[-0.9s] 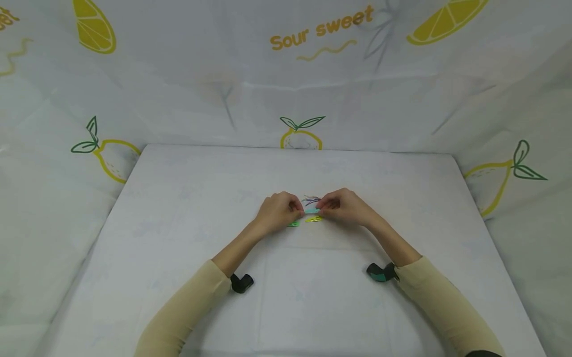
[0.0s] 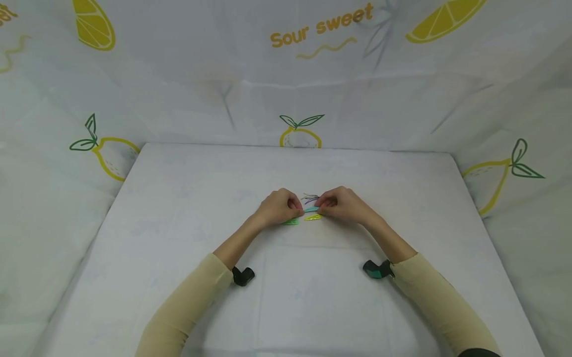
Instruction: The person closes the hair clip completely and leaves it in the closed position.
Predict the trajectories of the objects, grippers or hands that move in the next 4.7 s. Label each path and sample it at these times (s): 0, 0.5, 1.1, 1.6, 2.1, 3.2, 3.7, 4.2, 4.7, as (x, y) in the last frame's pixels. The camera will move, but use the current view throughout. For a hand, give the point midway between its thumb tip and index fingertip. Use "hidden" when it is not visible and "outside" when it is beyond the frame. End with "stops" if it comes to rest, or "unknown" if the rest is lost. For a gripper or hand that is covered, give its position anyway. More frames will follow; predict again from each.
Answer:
left hand: (308, 214) (308, 214) (307, 214) (308, 214) (309, 213) (314, 203) stops
right hand: (325, 211) (325, 211) (325, 211) (325, 210) (326, 210) (329, 201) stops

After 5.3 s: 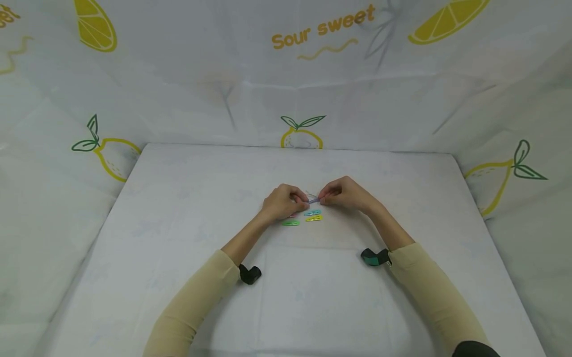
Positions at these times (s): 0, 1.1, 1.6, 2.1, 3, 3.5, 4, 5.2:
purple hair clip: (314, 200) (309, 198) (308, 196) (304, 196) (299, 196) (295, 199) (291, 202) (286, 206)
left hand: (314, 205) (309, 199) (307, 198) (305, 200) (299, 201) (296, 202) (291, 205) (285, 209)
right hand: (328, 201) (323, 199) (322, 197) (318, 196) (312, 198) (308, 199) (305, 202) (299, 208)

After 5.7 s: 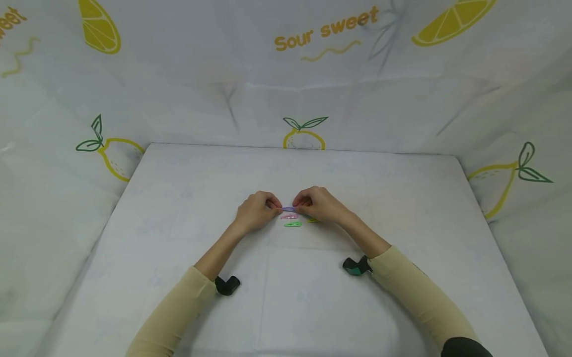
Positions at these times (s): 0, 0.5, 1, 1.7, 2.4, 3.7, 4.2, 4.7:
left hand: (287, 210) (287, 211) (288, 210) (295, 207) (302, 201) (312, 195) stops
right hand: (302, 210) (302, 210) (303, 209) (306, 205) (316, 196) (322, 198) stops

